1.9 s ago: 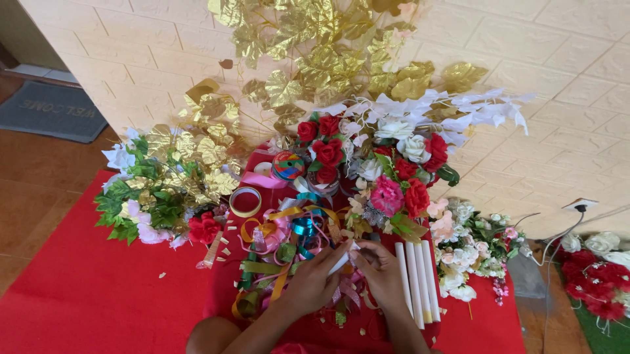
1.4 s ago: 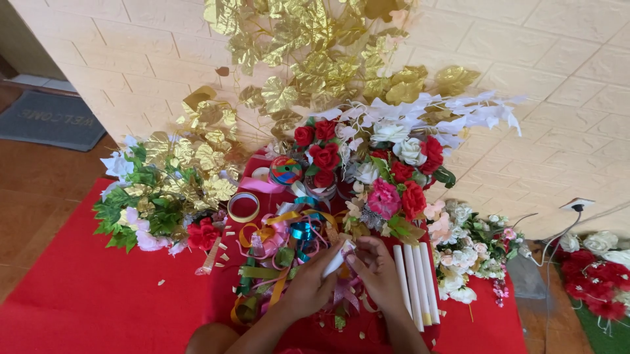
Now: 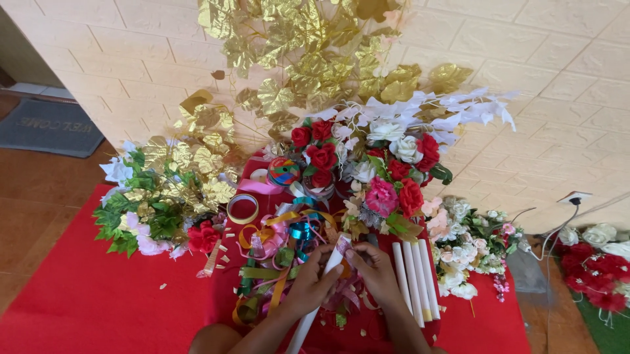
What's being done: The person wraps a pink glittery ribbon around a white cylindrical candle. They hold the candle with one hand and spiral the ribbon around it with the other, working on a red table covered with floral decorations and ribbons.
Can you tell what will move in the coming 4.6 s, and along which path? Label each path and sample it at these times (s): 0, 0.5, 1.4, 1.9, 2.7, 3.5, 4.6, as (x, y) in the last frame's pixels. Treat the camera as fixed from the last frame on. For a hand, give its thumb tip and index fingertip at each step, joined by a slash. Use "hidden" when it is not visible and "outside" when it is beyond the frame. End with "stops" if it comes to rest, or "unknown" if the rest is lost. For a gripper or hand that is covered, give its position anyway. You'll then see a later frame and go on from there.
white cylindrical candle: (320, 292) (319, 293) (321, 292) (320, 291) (322, 288) (321, 286) (331, 264)
left hand: (342, 266)/(342, 250) (340, 264)/(339, 251) (341, 262)/(340, 253) (341, 263)/(341, 250) (332, 255)/(341, 255) (336, 258)/(343, 249) (339, 265)/(342, 251)
right hand: (348, 252)/(344, 254) (349, 251)/(345, 253) (350, 250)/(346, 252) (350, 249)/(348, 253) (351, 250)/(351, 254) (350, 253)/(349, 259) (342, 268)/(342, 252)

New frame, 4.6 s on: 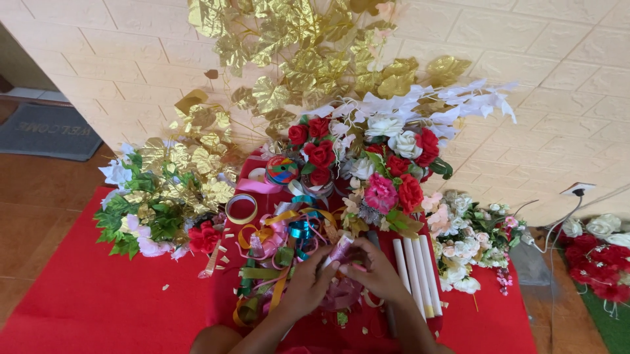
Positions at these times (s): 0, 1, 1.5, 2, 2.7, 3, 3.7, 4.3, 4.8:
white cylindrical candle: (330, 263) (332, 265) (316, 294) (316, 292) (313, 285) (318, 290) (315, 285) (308, 275) (307, 278)
left hand: (337, 264)/(340, 249) (341, 269)/(344, 261) (336, 264)/(343, 257) (329, 256)/(336, 255) (325, 243)/(332, 244) (328, 253)/(332, 258) (329, 253)/(327, 243) (315, 245)/(317, 239) (310, 241)/(311, 252)
right hand: (341, 267)/(341, 250) (350, 256)/(349, 239) (351, 256)/(349, 239) (343, 259)/(344, 259) (343, 258)/(343, 260) (342, 264)/(343, 267) (347, 260)/(342, 261) stops

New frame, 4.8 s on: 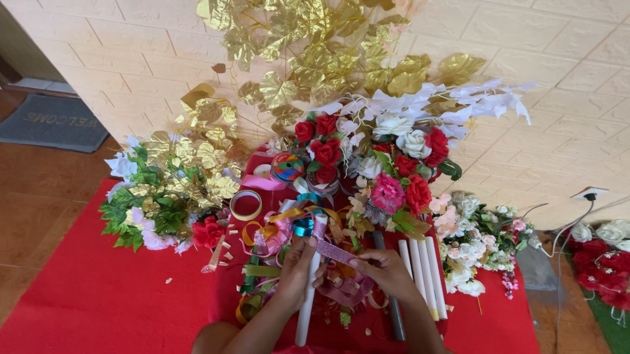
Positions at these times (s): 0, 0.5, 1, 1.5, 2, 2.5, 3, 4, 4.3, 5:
left hand: (315, 241)/(316, 253) (316, 242)/(316, 252) (328, 251)/(329, 239) (335, 261)/(333, 247) (330, 252)/(337, 251) (331, 253)/(336, 246) (317, 241)/(325, 262) (322, 247)/(329, 264) (322, 245)/(324, 260) (323, 245)/(325, 256)

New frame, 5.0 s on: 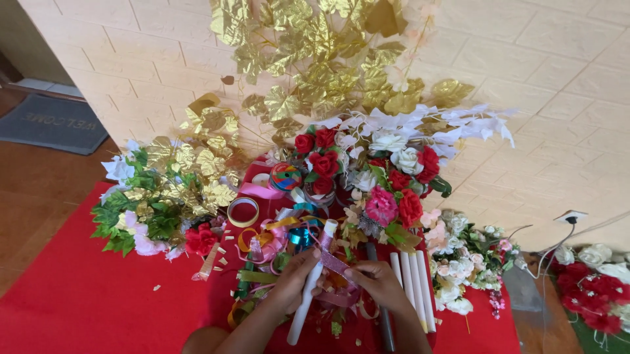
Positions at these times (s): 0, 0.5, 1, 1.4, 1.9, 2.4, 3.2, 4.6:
white cylindrical candle: (312, 282) (307, 287) (302, 316) (296, 341) (301, 353) (305, 336) (307, 319) (314, 319)
pink glittery ribbon: (334, 263) (331, 262) (323, 289) (320, 302) (323, 314) (323, 302) (316, 295) (321, 298)
left hand: (320, 252)/(321, 263) (323, 265)/(329, 262) (322, 309)/(323, 290) (314, 320)/(317, 307) (322, 331)/(317, 320) (317, 310)/(324, 309) (314, 299)/(319, 294) (326, 312)/(325, 295)
right hand: (345, 272)/(343, 282) (343, 271)/(339, 280) (336, 298)/(329, 302) (333, 308)/(326, 309) (337, 324)/(328, 324) (332, 307)/(343, 328) (325, 302)/(322, 312) (325, 303)/(318, 316)

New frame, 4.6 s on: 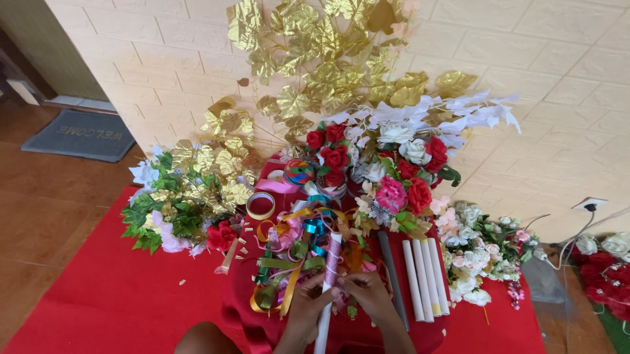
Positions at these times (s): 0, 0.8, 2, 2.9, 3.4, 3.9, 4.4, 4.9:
white cylindrical candle: (328, 295) (331, 293) (324, 296) (325, 298) (328, 299) (328, 300) (326, 302) (327, 309)
right hand: (337, 279)/(331, 291) (341, 279)/(335, 285) (334, 284)/(331, 288) (334, 284)/(330, 285) (337, 286)/(333, 286) (338, 285)/(333, 288) (338, 290)/(333, 290) (338, 299)/(334, 300)

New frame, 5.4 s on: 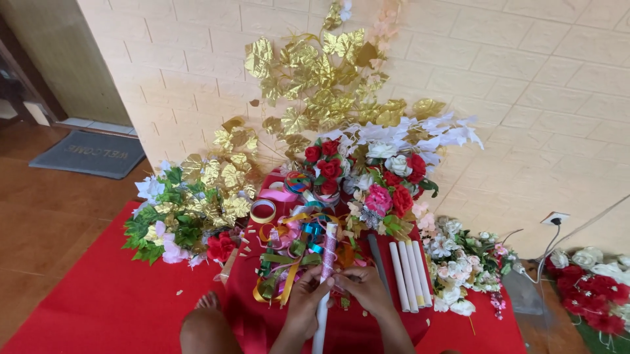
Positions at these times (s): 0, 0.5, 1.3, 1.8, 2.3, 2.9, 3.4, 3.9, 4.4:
white cylindrical candle: (324, 290) (322, 288) (320, 277) (325, 270) (338, 267) (334, 269) (328, 272) (322, 272) (322, 269)
pink glittery ribbon: (329, 266) (326, 265) (324, 256) (329, 251) (342, 251) (338, 252) (333, 257) (327, 257) (327, 256)
left hand: (333, 278)/(330, 269) (327, 279)/(324, 270) (328, 268)/(325, 264) (329, 258)/(332, 256) (345, 260)/(347, 259) (343, 262)/(341, 258) (332, 265)/(329, 260) (320, 260)/(323, 263) (321, 259)/(325, 261)
right hand: (334, 276)/(331, 283) (329, 278)/(327, 283) (325, 269)/(321, 274) (333, 267)/(330, 266) (347, 265)/(343, 268) (345, 265)/(342, 266) (338, 269)/(335, 268) (330, 271)/(328, 272) (332, 270)/(329, 269)

